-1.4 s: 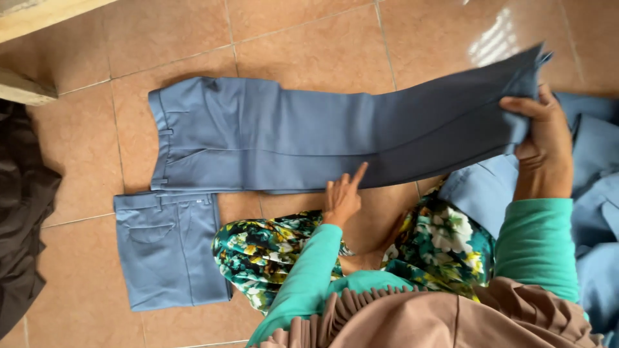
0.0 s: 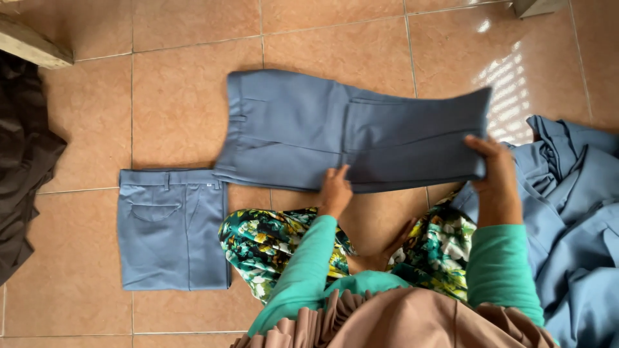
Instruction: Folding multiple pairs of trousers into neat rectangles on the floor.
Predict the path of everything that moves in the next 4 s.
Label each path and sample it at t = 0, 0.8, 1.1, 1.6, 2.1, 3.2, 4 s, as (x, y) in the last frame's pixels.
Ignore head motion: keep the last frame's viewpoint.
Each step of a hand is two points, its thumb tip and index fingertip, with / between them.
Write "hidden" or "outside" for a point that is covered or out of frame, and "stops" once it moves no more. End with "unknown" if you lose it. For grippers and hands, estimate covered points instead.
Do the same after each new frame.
blue-grey trousers: (348, 132) (372, 147) (376, 152) (307, 144) (357, 151) (345, 169) (295, 168)
left hand: (348, 182)/(349, 166) (326, 175)/(309, 179) (345, 185)/(322, 186) (342, 150)/(320, 130) (354, 203)/(346, 221) (329, 202)/(305, 202) (253, 197)/(243, 184)
right hand: (465, 140)/(472, 127) (373, 206)/(383, 172) (384, 223)/(388, 182) (364, 208)/(361, 202) (371, 208)/(375, 206) (407, 157)/(416, 151) (349, 143)/(366, 142)

